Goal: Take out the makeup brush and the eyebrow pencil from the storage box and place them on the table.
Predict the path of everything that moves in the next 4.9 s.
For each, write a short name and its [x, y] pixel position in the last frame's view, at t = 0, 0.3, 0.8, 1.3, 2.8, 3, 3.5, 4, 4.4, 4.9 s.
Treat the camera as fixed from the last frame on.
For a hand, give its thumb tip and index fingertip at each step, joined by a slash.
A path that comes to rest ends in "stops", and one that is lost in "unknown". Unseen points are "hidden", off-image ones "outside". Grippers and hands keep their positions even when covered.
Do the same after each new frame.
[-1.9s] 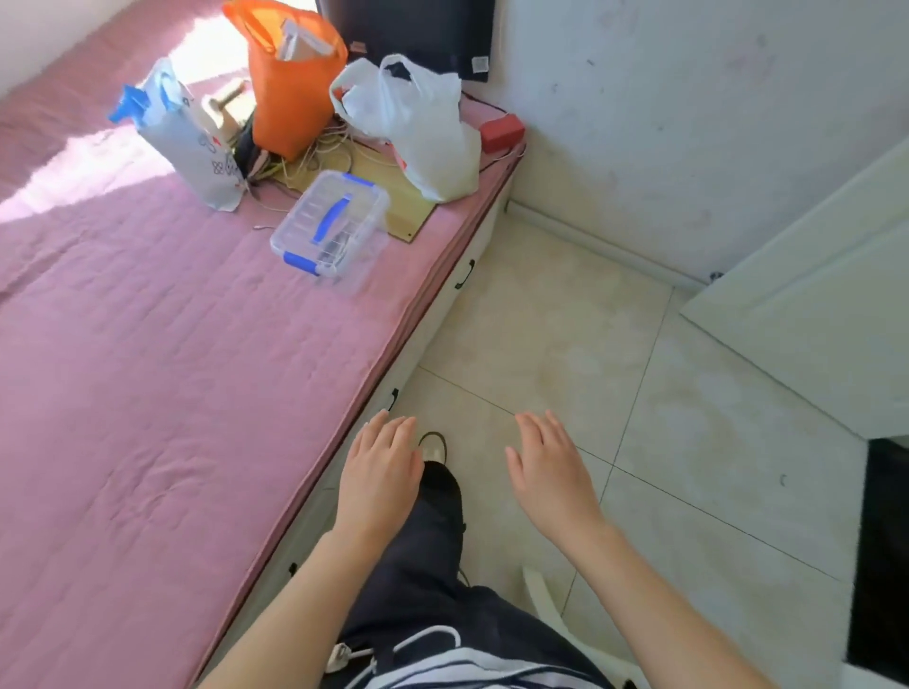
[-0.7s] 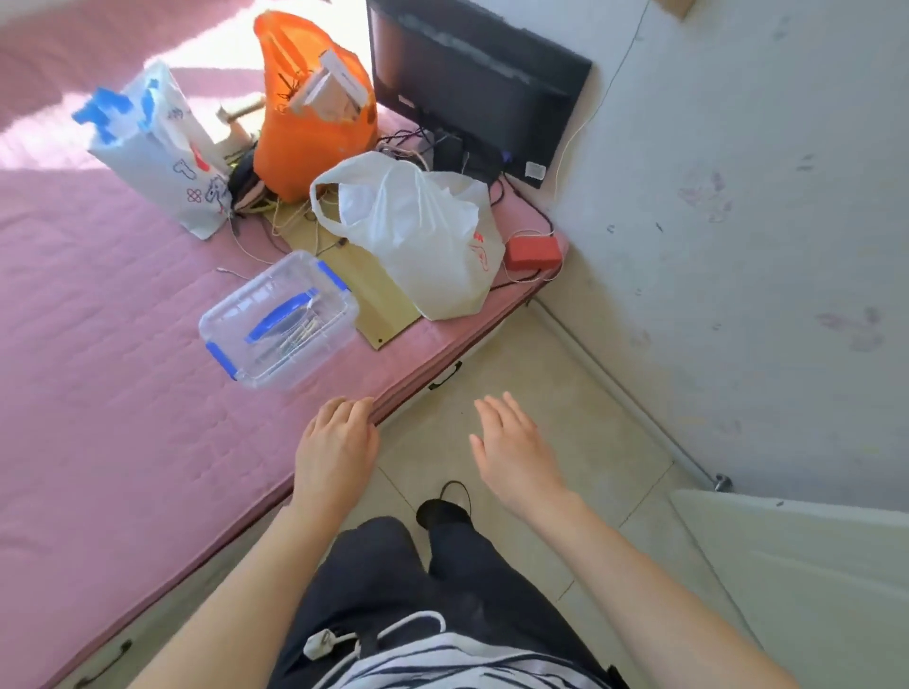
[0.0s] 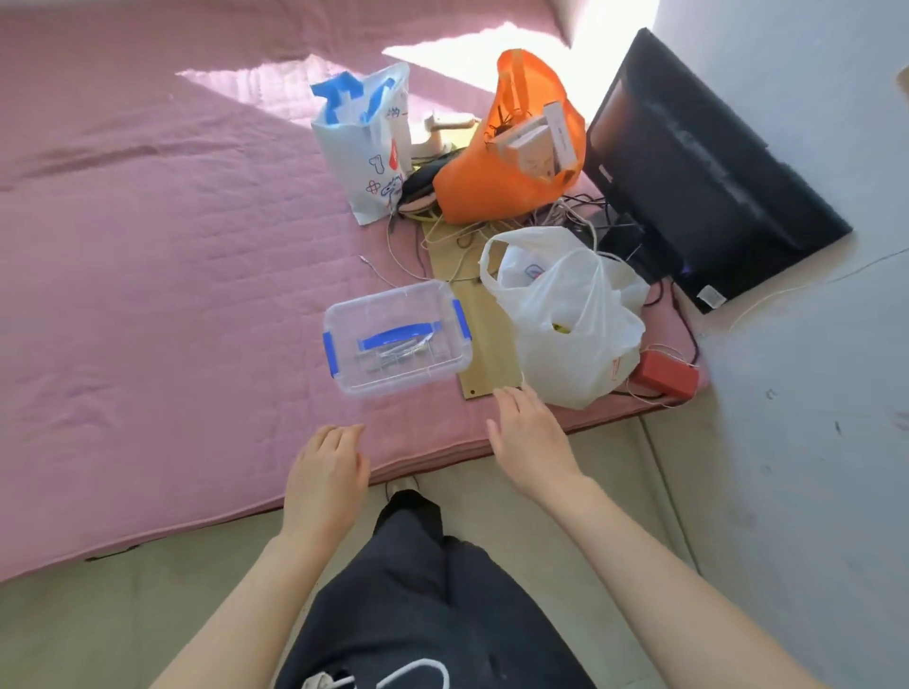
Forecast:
clear box lid with blue handle: [396, 335] [396, 335] [397, 334] [399, 341] [400, 345] [401, 342] [385, 288] [369, 248] [372, 283] [371, 279]
left hand: [352, 467]/[356, 441] [341, 394]/[339, 373] [338, 349]/[325, 327] [335, 344]/[327, 336] [387, 343]/[386, 335] [386, 339]/[386, 331] [369, 289]/[369, 275] [358, 253]/[356, 242] [357, 283]/[358, 276] [353, 273]/[354, 260]
right hand: [490, 417]/[499, 385] [459, 362]/[467, 339] [454, 320]/[455, 309] [454, 312]/[453, 289] [413, 348]/[408, 328] [414, 343]/[409, 326] [398, 287]/[393, 271] [379, 243]/[379, 235] [384, 276]/[377, 271] [381, 268]/[379, 259]

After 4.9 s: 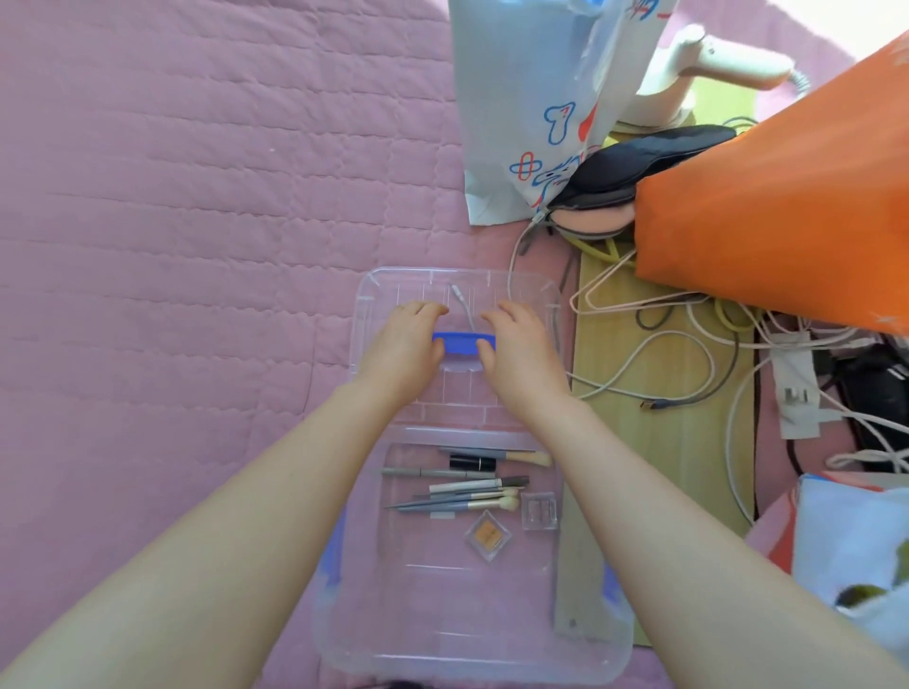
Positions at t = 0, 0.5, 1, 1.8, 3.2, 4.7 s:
gray eyebrow pencil: [438, 473] [438, 473] [438, 473] [438, 473] [452, 488] [441, 491]
white makeup pencil with dark cap: [477, 484] [477, 484] [477, 484] [477, 484] [467, 496] [501, 495]
black lipstick tube: [473, 463] [473, 463] [473, 463] [473, 463] [480, 476] [518, 513]
small square orange eyeshadow case: [487, 536] [487, 536] [487, 536] [485, 559] hidden hidden
left hand: [431, 334]/[441, 302] [423, 452]/[439, 422] [482, 537]/[485, 524] [451, 560]/[467, 562] [413, 486]/[425, 472] [433, 524]/[429, 534]
right hand: [486, 340]/[488, 315] [531, 465]/[519, 428] [526, 540]/[518, 500] [541, 524]/[537, 476] [488, 479]/[499, 463] [514, 524]/[517, 525]

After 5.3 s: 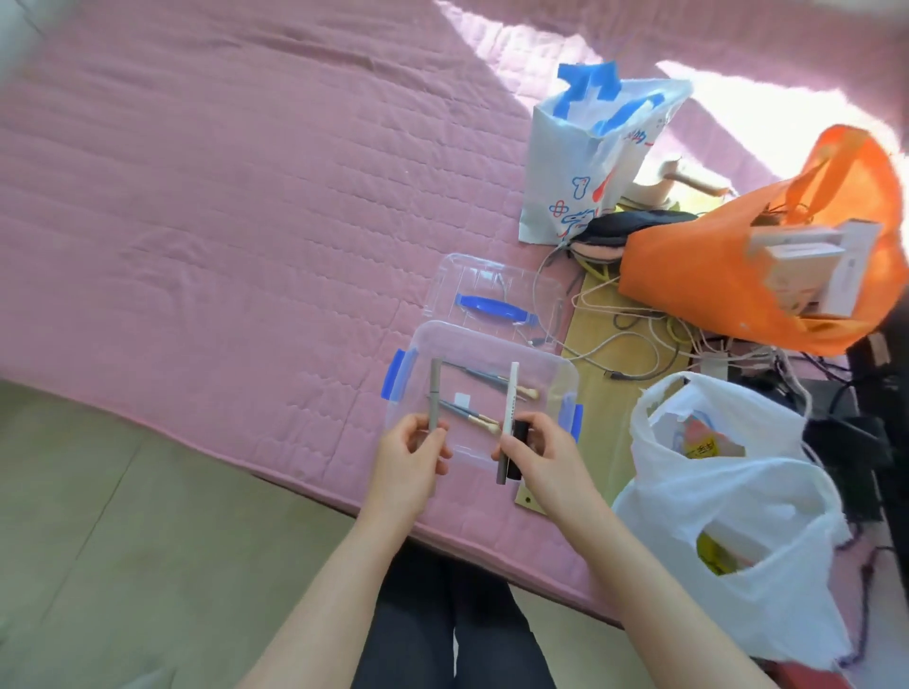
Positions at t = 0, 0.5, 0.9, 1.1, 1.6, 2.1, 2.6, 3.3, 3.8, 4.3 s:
gray eyebrow pencil: [435, 398] [223, 640] outside outside hidden outside outside hidden outside outside
white makeup pencil with dark cap: [508, 419] [394, 558] outside outside outside outside outside outside outside outside
black lipstick tube: [518, 443] [424, 572] outside outside outside outside outside outside outside outside
left hand: [440, 425]/[447, 430] [295, 604]/[306, 631] outside outside outside outside outside outside outside outside
right hand: [506, 440]/[500, 431] [405, 590]/[407, 601] outside outside outside outside outside outside outside outside

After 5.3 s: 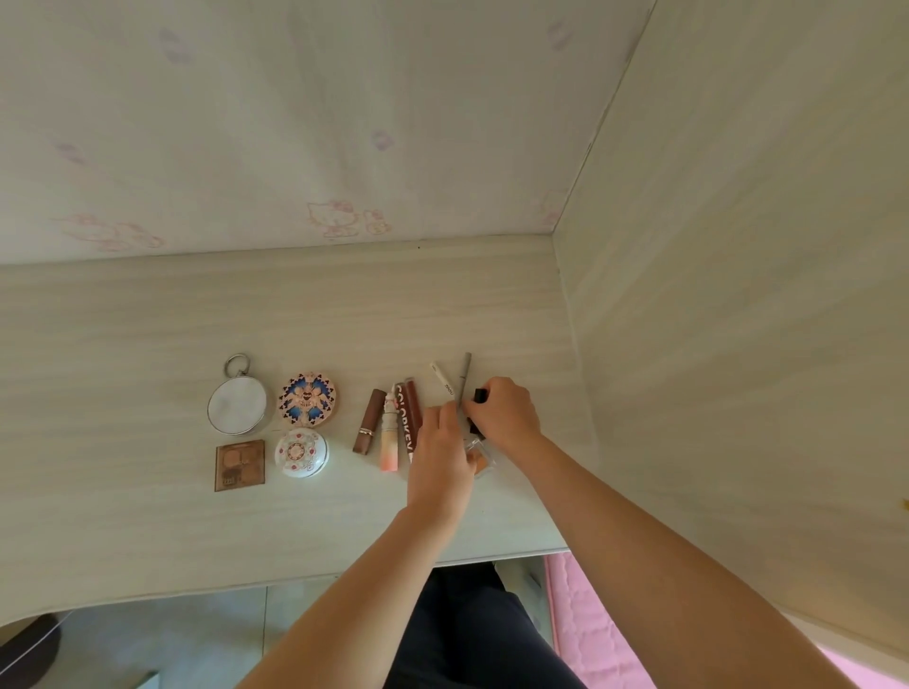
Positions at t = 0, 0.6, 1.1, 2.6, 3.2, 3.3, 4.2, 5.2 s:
gray eyebrow pencil: [463, 386] [419, 381] [419, 381] [419, 381] [419, 381] [419, 381] [419, 381] hidden
black lipstick tube: [480, 402] [472, 396] [469, 397] [443, 379] [443, 379] [443, 379] [443, 379] hidden
left hand: [469, 451]/[458, 405] [445, 444]/[441, 423] [472, 492]/[476, 462] [455, 442]/[453, 405] [430, 470]/[442, 427] [426, 479]/[443, 438] outside outside
right hand: [467, 399]/[477, 407] [461, 405]/[472, 398] [453, 394]/[464, 387] [493, 401]/[491, 379] [515, 469]/[531, 436] [509, 498]/[530, 465] outside outside

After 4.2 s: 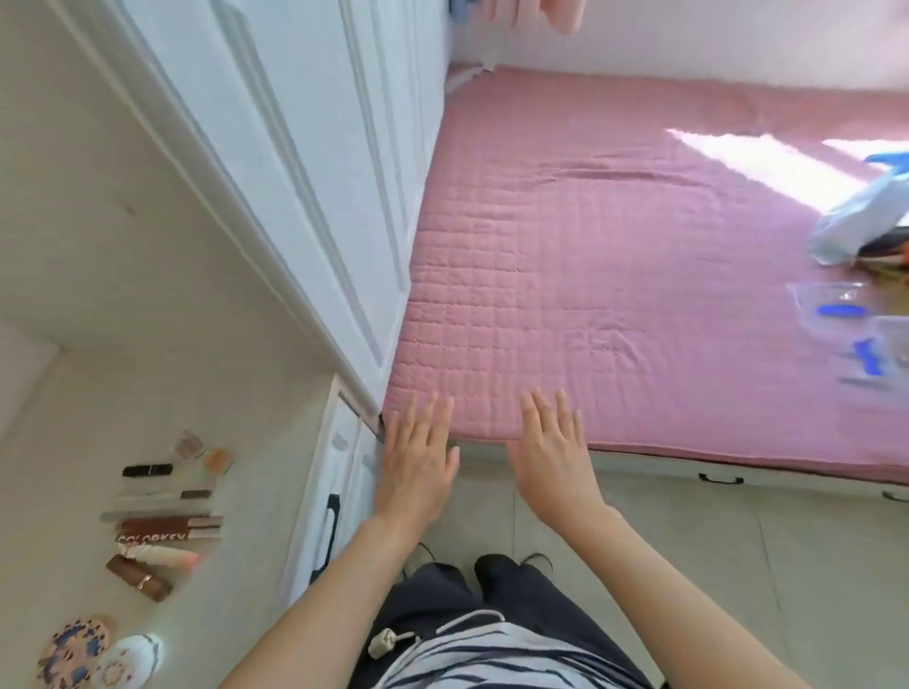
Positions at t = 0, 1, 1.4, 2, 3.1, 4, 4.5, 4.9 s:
left hand: [452, 447]/[443, 403] [864, 509]/[898, 471] outside outside outside outside [870, 372]/[862, 357] [858, 365]/[852, 365]
right hand: [517, 436]/[529, 389] outside outside outside outside outside outside/[895, 380] outside

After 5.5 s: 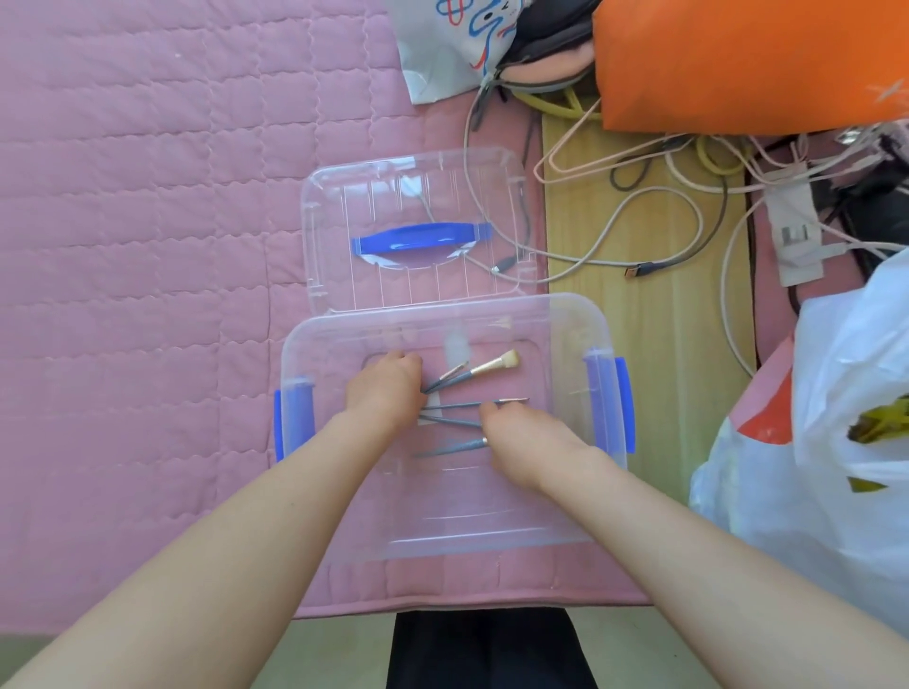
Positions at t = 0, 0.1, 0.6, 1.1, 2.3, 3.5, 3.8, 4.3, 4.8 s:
pair of gray-handled makeup brushes: [454, 378] [452, 375] [463, 359] [443, 374] [410, 376] outside hidden hidden hidden
left hand: [417, 390]/[409, 379] [414, 388]/[408, 382] [441, 368]/[435, 364] [414, 393]/[410, 382] [387, 397]/[389, 407] unknown
right hand: [506, 429]/[491, 413] [505, 426]/[495, 409] [468, 463]/[465, 448] [488, 450]/[492, 433] [479, 413]/[486, 419] unknown

